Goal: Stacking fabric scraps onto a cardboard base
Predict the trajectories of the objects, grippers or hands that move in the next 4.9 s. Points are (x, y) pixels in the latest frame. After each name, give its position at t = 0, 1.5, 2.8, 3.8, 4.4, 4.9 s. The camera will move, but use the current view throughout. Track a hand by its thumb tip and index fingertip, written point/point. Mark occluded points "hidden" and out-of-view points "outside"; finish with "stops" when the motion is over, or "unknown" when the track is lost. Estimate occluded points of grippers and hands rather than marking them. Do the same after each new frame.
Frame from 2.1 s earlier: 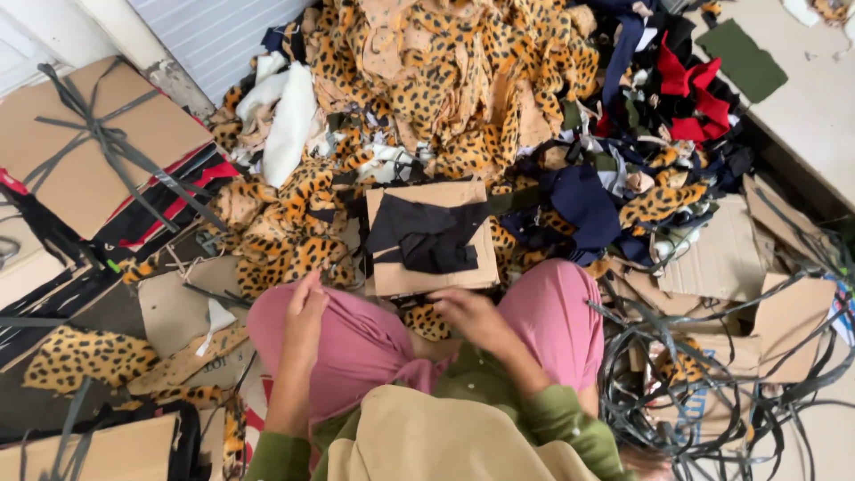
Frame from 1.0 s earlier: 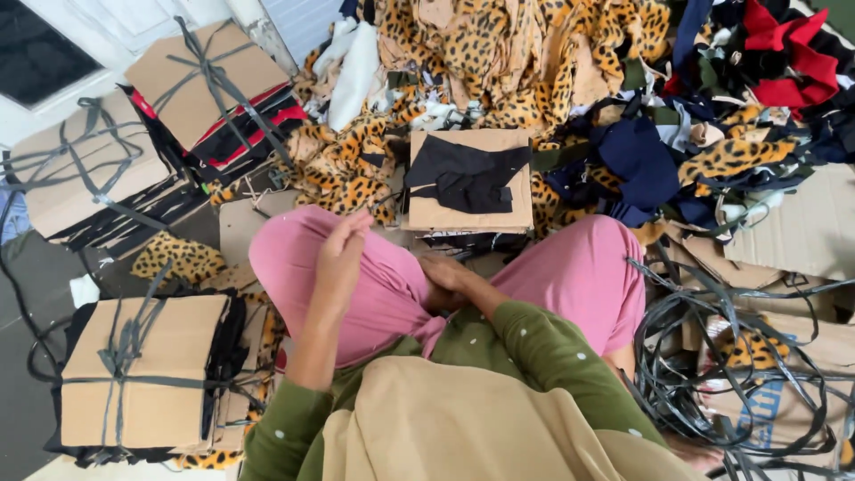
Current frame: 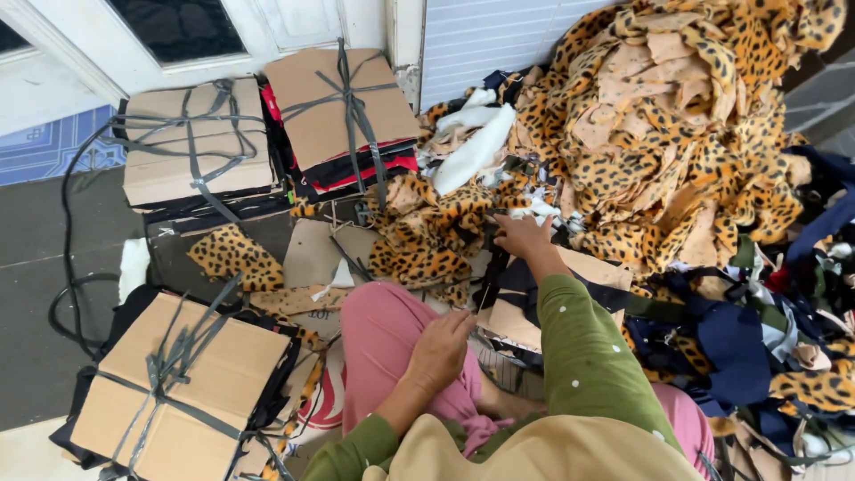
elongated leopard-print scrap: (812, 389) (812, 389) (812, 389) (812, 389) (767, 313) (769, 316)
broad navy fabric piece: (735, 351) (735, 351) (735, 351) (735, 351) (698, 324) (716, 349)
left hand: (464, 335)/(477, 318) (480, 315)/(482, 288) (523, 292)/(506, 270) (544, 323)/(537, 286) (549, 386)/(554, 352) (519, 332)/(514, 296)
right hand: (494, 238)/(495, 217) (485, 254)/(486, 236) (594, 288)/(601, 288) (674, 326)/(694, 315) (730, 337)/(755, 310) (557, 336)/(580, 308)

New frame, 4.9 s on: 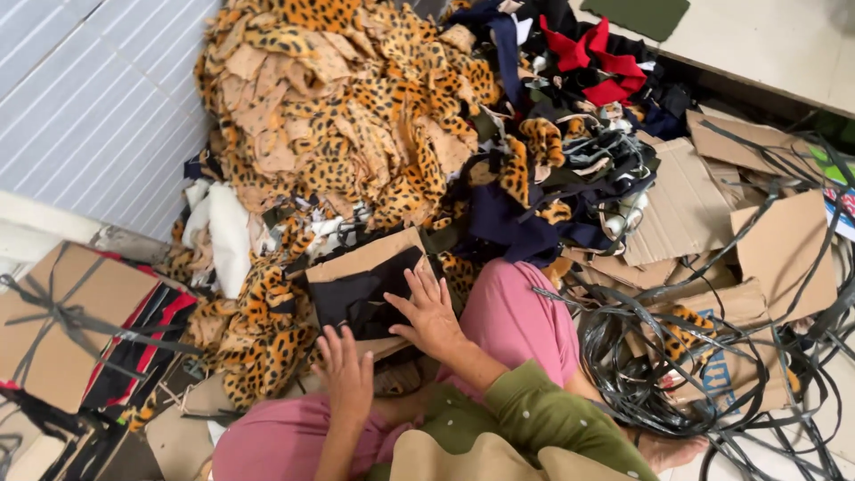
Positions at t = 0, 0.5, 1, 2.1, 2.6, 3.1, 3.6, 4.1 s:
long black fabric strip with a wide end: hidden hidden hidden (454, 231) (370, 362) (400, 322) (414, 370) (386, 329)
left hand: (367, 351)/(343, 327) (334, 361)/(312, 346) (328, 357)/(301, 341) (373, 319)/(344, 285) (350, 383)/(353, 356) (322, 386)/(327, 356) (405, 384)/(421, 357) (324, 374)/(335, 341)
right hand: (392, 329)/(386, 294) (393, 305)/(380, 280) (488, 180)/(504, 170) (483, 238)/(455, 221) (376, 363)/(361, 356) (554, 182)/(564, 162) (377, 440)/(370, 444) (529, 224)/(520, 213)

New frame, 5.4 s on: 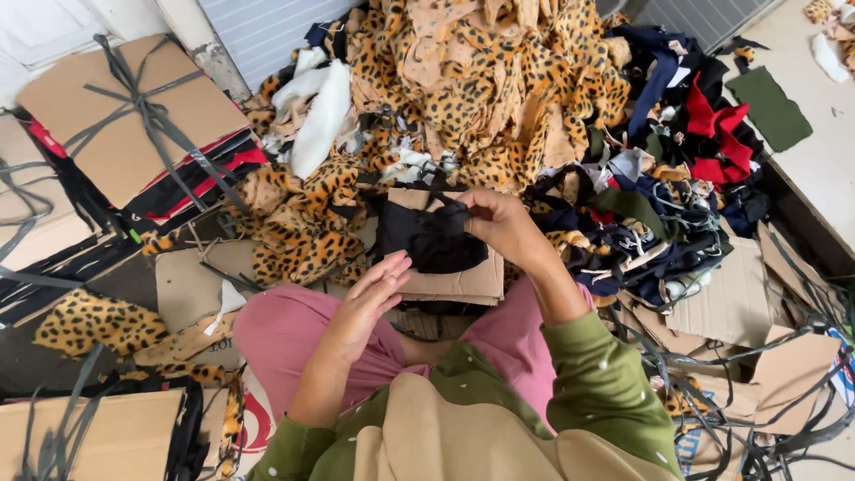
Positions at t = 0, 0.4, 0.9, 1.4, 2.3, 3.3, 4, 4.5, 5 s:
long black fabric strip with a wide end: (445, 238) (447, 239) (468, 232) (468, 232) (468, 232) (468, 232) hidden hidden hidden
ragged black fabric strip: hidden hidden hidden (579, 264) (487, 296) (416, 242) (443, 252) (440, 242) (449, 238)
left hand: (396, 280)/(402, 252) (375, 287)/(380, 263) (426, 286)/(416, 252) (419, 285)/(416, 250) (453, 297)/(455, 290) (373, 245)/(383, 232) (361, 273)/(360, 252) (361, 278)/(362, 258) (393, 267)/(382, 242)
right hand: (456, 222)/(447, 211) (499, 232)/(492, 205) (418, 257)/(423, 229) (580, 254)/(596, 243) (471, 308)/(474, 297) (432, 271)/(436, 258) (480, 243)/(486, 233) (466, 205)/(473, 205) (436, 246)/(448, 214)

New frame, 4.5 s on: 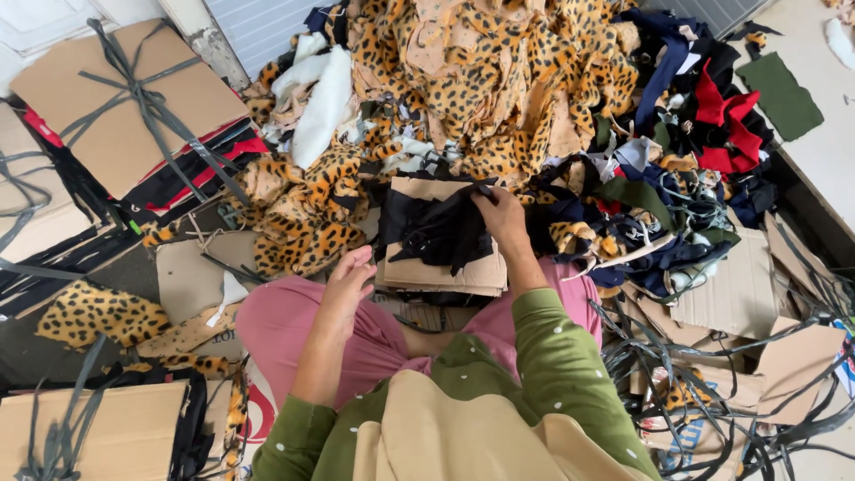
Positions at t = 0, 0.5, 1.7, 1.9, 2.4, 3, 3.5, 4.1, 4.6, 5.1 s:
long thin navy fabric strip: hidden hidden hidden (609, 233) (539, 268) (526, 293) (467, 285) (405, 237) (433, 227) (436, 236)
left hand: (369, 269)/(370, 248) (403, 257)/(390, 231) (458, 268)/(453, 234) (461, 270)/(455, 232) (500, 289)/(494, 251) (500, 324)/(519, 293) (462, 285)/(482, 285) (390, 250)/(414, 231) (370, 288)/(378, 280) (353, 295)/(357, 282)
right hand: (475, 195)/(481, 195) (445, 236)/(457, 204) (587, 225)/(601, 219) (577, 238)/(586, 226) (476, 319)/(481, 284) (475, 341)/(466, 330) (491, 307)/(488, 286) (434, 263)/(432, 255) (458, 217)/(461, 212) (451, 278)/(453, 269)

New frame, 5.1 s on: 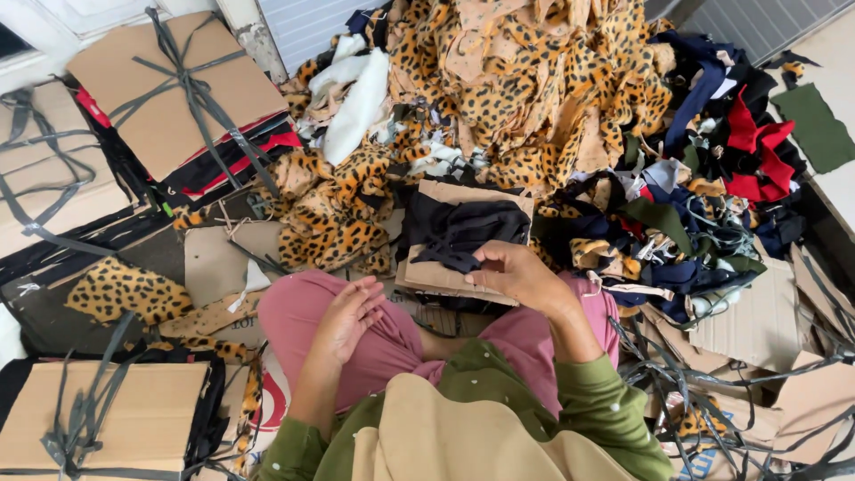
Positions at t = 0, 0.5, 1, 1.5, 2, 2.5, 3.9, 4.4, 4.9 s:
long thin navy fabric strip: (457, 238) (449, 233) (455, 225) (458, 219) stops
small navy fabric scrap: hidden hidden hidden hidden hidden hidden (473, 306) (457, 266) (463, 261)
left hand: (369, 291)/(373, 279) (368, 293)/(373, 278) (431, 284)/(424, 259) (386, 291)/(385, 269) (441, 278)/(429, 247) (432, 285)/(425, 250) (441, 289)/(446, 278) (412, 275)/(396, 252) (448, 279)/(435, 251)
right hand: (469, 281)/(472, 272) (473, 213)/(478, 208) (444, 261)/(440, 249) (423, 247)/(422, 252) (452, 237)/(455, 208) (445, 240)/(447, 213) (492, 310)/(489, 288) (490, 257)/(485, 243) (444, 254)/(447, 226)

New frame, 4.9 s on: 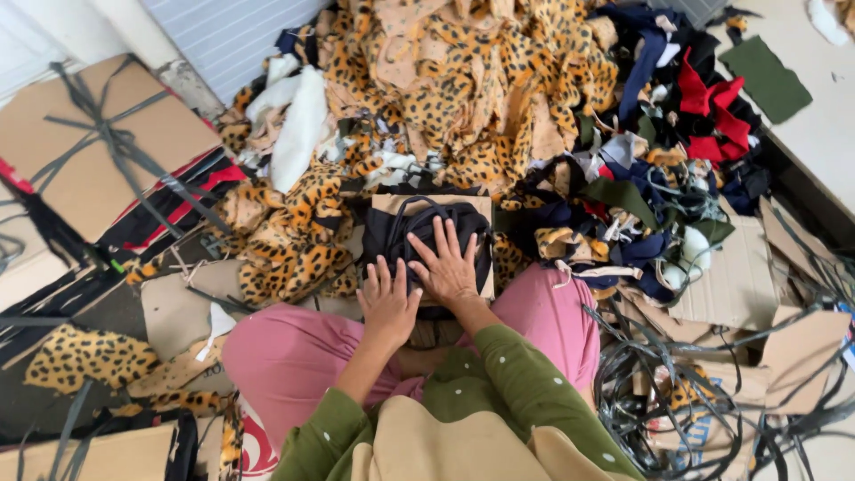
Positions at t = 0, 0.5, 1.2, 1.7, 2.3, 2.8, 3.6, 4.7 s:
dark navy fabric scrap: hidden hidden (575, 254) (446, 319) (413, 268) (423, 257) stops
left hand: (417, 289)/(400, 262) (419, 287)/(405, 258) (475, 288)/(475, 267) (448, 319)/(453, 300) (360, 285)/(365, 256) (394, 279)/(373, 247) (414, 289)/(395, 253) (410, 287)/(397, 247)
right hand: (408, 264)/(408, 235) (469, 240)/(475, 215) (545, 282)/(551, 294) (474, 311)/(461, 307) (444, 273)/(443, 265) (430, 264)/(434, 231) (426, 255)/(431, 222) (531, 238)/(542, 221)

